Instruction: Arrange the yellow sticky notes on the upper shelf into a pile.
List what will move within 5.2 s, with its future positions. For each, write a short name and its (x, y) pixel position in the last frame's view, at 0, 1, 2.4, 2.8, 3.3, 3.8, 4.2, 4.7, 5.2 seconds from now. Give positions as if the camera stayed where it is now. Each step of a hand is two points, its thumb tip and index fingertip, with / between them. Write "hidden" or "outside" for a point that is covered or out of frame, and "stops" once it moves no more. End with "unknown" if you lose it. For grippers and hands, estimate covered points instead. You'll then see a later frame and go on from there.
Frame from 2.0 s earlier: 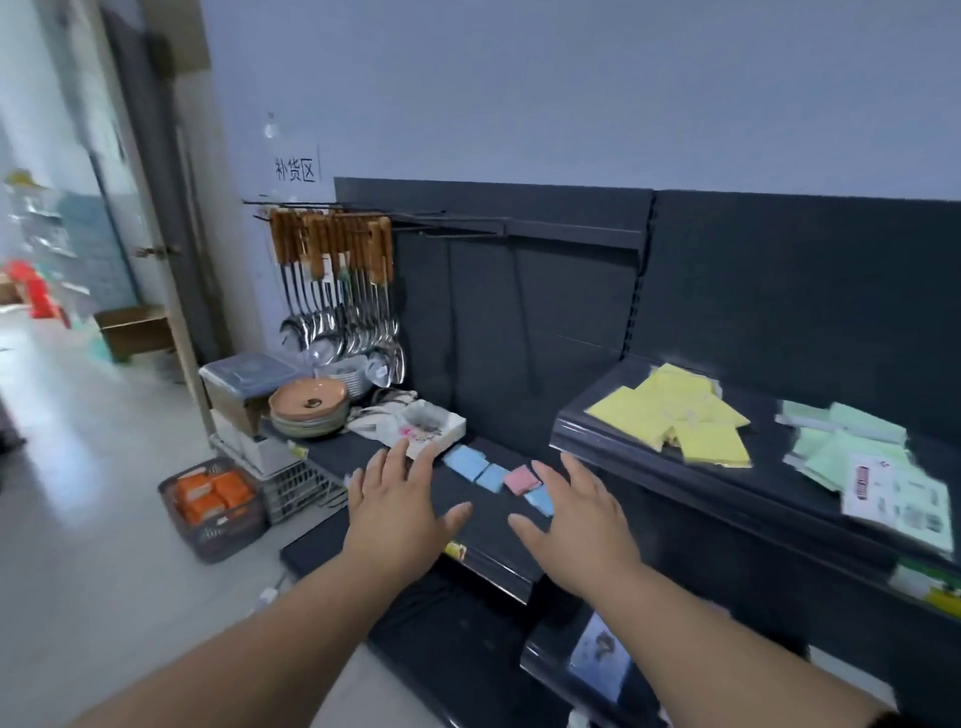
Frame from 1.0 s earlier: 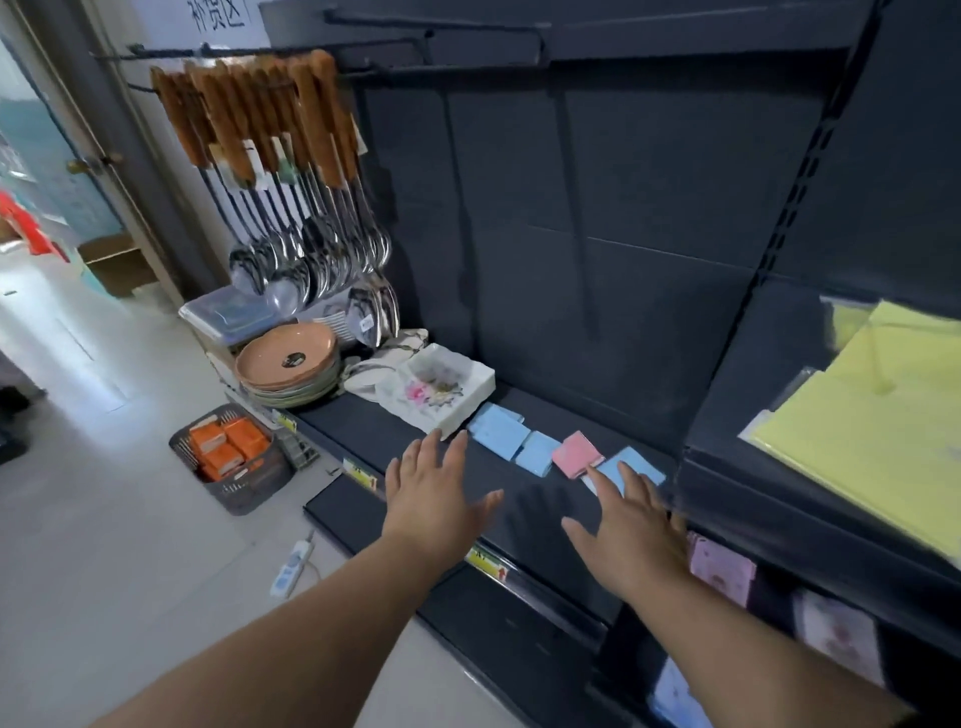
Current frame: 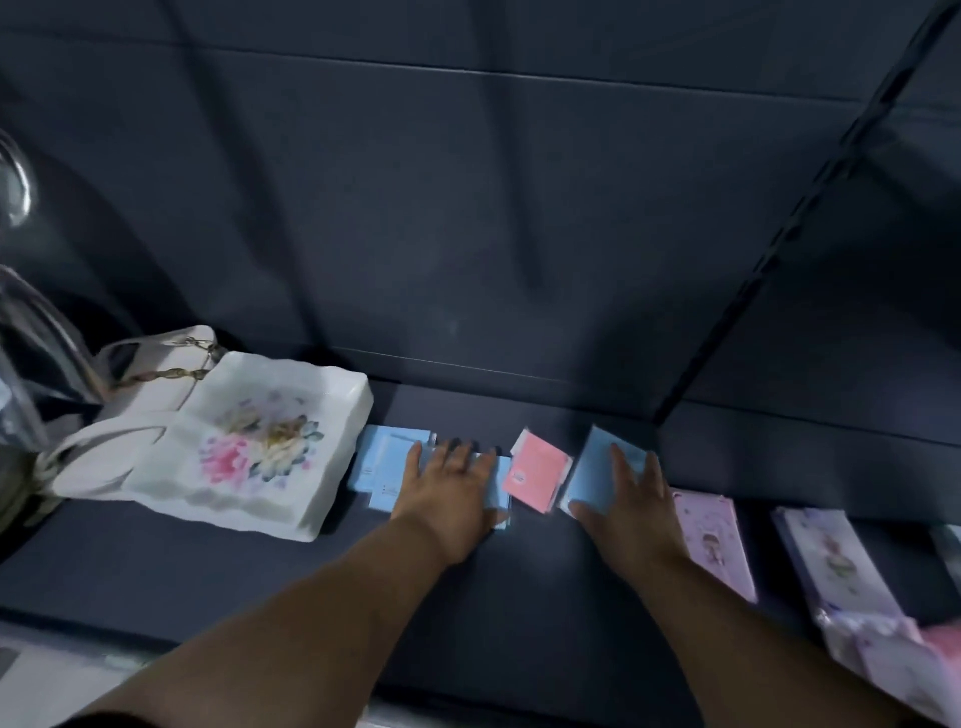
small blue sticky note pack: (497, 486) (532, 503) hidden hidden hidden hidden hidden hidden hidden
large blue sticky note pack: (604, 473) (594, 495) hidden hidden hidden hidden hidden hidden hidden
left hand: (504, 499)/(489, 431) (537, 496)/(500, 440) unknown
right hand: (576, 495)/(620, 439) (588, 529)/(637, 462) unknown

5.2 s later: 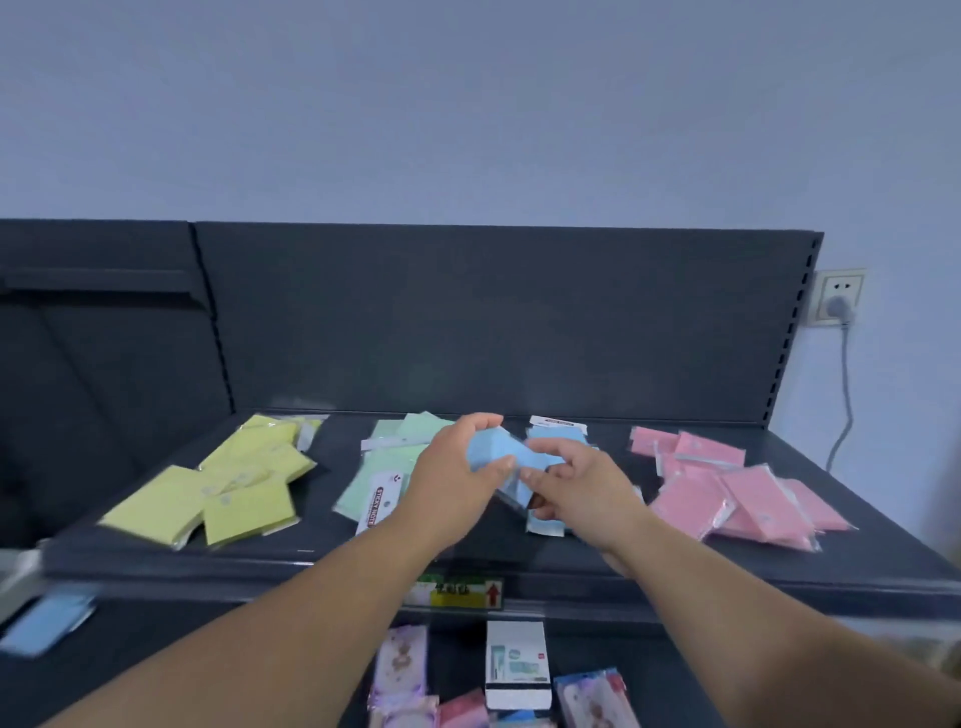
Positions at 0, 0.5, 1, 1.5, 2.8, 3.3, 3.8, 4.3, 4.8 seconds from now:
small blue sticky note pack: (508, 453) (467, 452) (508, 478) hidden hidden hidden hidden hidden hidden
blue sticky note pack: (42, 626) (42, 626) (42, 626) (42, 626) (42, 626) (42, 626) (50, 628) (19, 660) (35, 658)
blue sticky note pack: (66, 603) (66, 603) (66, 603) (66, 603) (66, 603) (66, 603) (66, 603) (57, 613) (107, 620)
left hand: (512, 456)/(501, 415) (423, 532)/(411, 453) (421, 504)/(419, 458) (362, 499)/(348, 451) outside outside (40, 635)/(56, 596) (6, 677)/(26, 638) (32, 654)/(30, 621)
right hand: (521, 469)/(523, 443) (489, 449)/(493, 423) (531, 480)/(530, 465) (416, 482)/(428, 443) outside outside/(58, 591) (65, 617)/(90, 586) (46, 608)/(55, 596) (77, 625)/(115, 593)

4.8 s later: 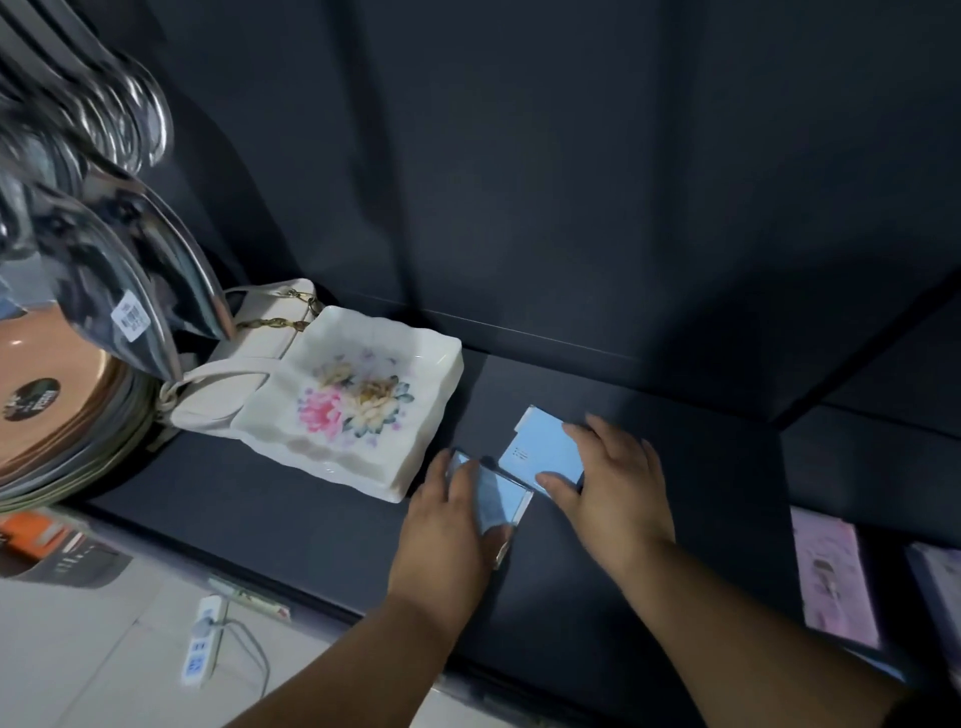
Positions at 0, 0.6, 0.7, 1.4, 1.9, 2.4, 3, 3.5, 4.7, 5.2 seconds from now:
blue sticky note pack: (494, 503) (508, 556) (509, 560) outside hidden hidden hidden hidden hidden hidden
blue sticky note pack: (544, 450) (592, 499) (614, 499) hidden hidden hidden hidden hidden hidden hidden
left hand: (509, 512)/(476, 450) (486, 550)/(493, 464) (477, 539)/(514, 463) unknown
right hand: (542, 471)/(566, 425) (616, 504)/(624, 455) (648, 509)/(649, 454) unknown

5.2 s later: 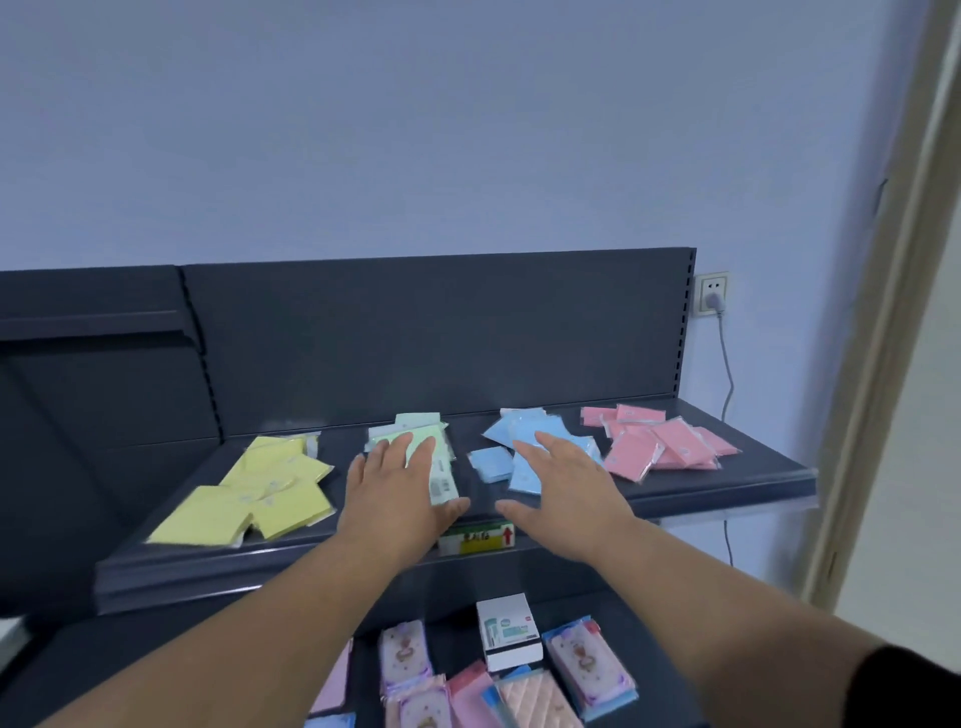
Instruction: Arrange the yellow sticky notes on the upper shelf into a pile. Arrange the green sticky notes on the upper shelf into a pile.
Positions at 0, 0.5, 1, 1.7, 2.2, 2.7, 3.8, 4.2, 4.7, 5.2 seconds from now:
yellow sticky note pack: hidden hidden hidden hidden (227, 450) (254, 420) (219, 391) (236, 401) (228, 407) (249, 435)
yellow sticky note pack: hidden hidden hidden (233, 458) (233, 458) (259, 412) (291, 398) (297, 407) (269, 408) (276, 418)
square yellow sticky note pack: (203, 516) (203, 516) (203, 516) (203, 516) (227, 511) (248, 502) stops
thick yellow sticky note pack: (291, 509) (291, 509) (291, 509) (279, 502) (306, 504) (315, 510) stops
left hand: (468, 485)/(427, 422) (293, 558)/(253, 465) (200, 581)/(148, 492) (160, 511)/(152, 465) (204, 515)/(202, 460) (224, 398)/(223, 390) (176, 390)/(182, 390) (207, 421)/(212, 367) (222, 420)/(198, 354) (246, 436)/(241, 394)
right hand: (496, 497)/(515, 432) (363, 561)/(423, 467) (306, 611)/(368, 508) (229, 514)/(287, 470) (265, 524)/(308, 470) (260, 415)/(268, 409) (306, 386)/(307, 376) (301, 400)/(304, 399) (268, 386)/(267, 392) (257, 373)/(252, 399)

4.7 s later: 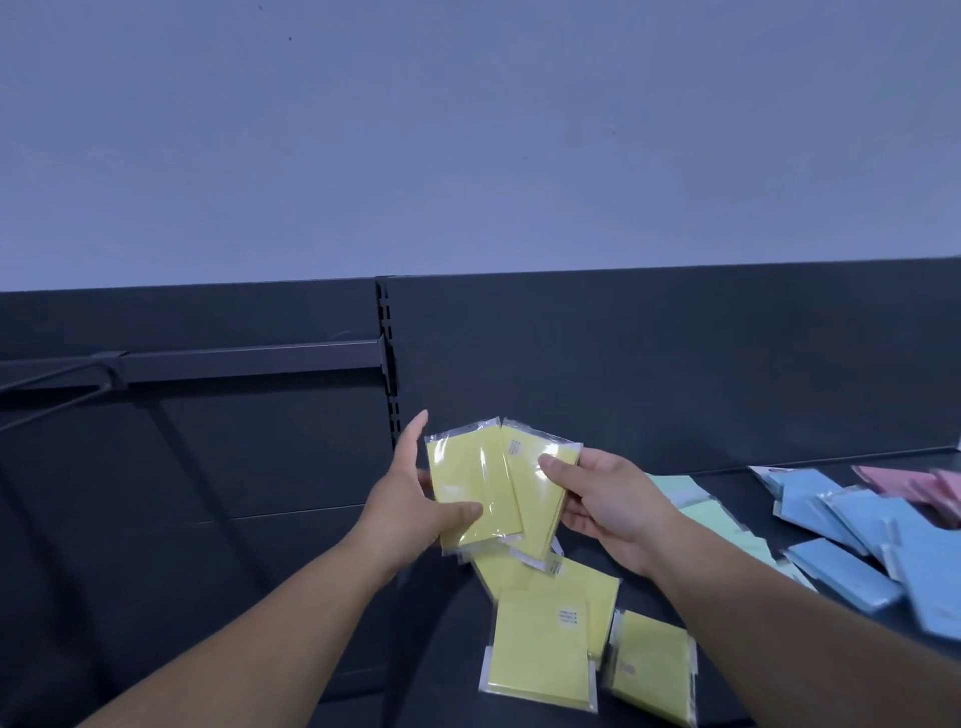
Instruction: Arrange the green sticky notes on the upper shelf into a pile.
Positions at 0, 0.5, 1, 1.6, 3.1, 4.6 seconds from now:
yellow sticky note pack: (473, 485) (516, 532) (564, 462) (562, 517) (464, 485) (467, 484)
yellow sticky note pack: (536, 489) (555, 508) (572, 427) (563, 485) (463, 461) (465, 454)
yellow sticky note pack with white header: (485, 520) (485, 520) (485, 520) (484, 514) (461, 453) (464, 451)
left hand: (481, 509)/(429, 408) (523, 538)/(492, 467) (448, 494)/(442, 475) (472, 538)/(462, 511) (438, 477)/(426, 466) (514, 563)/(487, 543)
right hand: (539, 459)/(530, 466) (531, 442)/(512, 476) (584, 456)/(592, 439) (591, 501)/(579, 480) (488, 486)/(495, 468) (531, 539)/(561, 542)

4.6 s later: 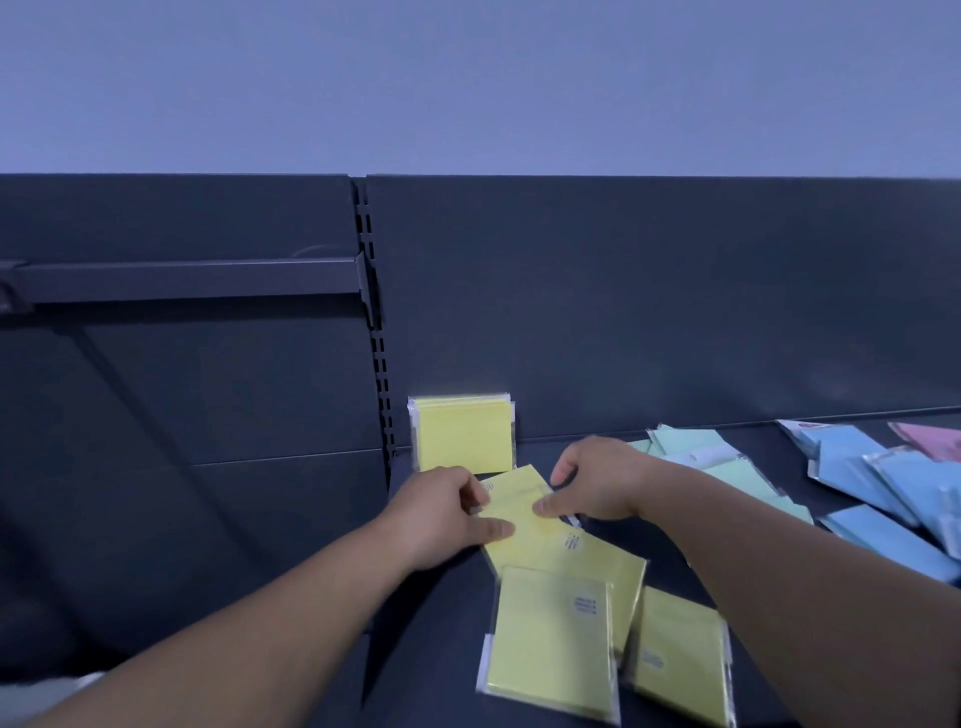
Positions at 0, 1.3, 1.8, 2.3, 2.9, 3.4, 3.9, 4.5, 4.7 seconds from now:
yellow sticky note pack: (518, 521) (468, 435) (459, 438) (460, 437) (478, 446) stops
small yellow sticky note pack: (503, 490) (503, 490) (503, 490) (503, 490) (510, 507) (515, 518) (476, 563) stops
square yellow sticky note pack: (551, 641) (551, 641) (551, 641) (551, 641) (551, 641) (551, 641) (542, 649) (510, 495) (511, 497)
square yellow sticky note pack: (601, 572) (601, 572) (601, 572) (601, 572) (601, 572) (582, 577) (589, 581) (596, 497) (582, 493)
left hand: (517, 527)/(485, 503) (422, 421)/(421, 436) (432, 434)/(415, 435) (442, 447)/(403, 421) (502, 494)/(496, 473) (506, 536)/(493, 496) (565, 655)/(534, 566) (504, 480)/(488, 434) (514, 496)/(501, 400)
right hand: (537, 501)/(570, 503) (517, 422)/(509, 393) (510, 449)/(509, 395) (515, 469)/(535, 422) (537, 516)/(550, 462) (591, 593)/(591, 536) (597, 582)/(610, 557) (615, 476)/(606, 466) (596, 464)/(583, 453)

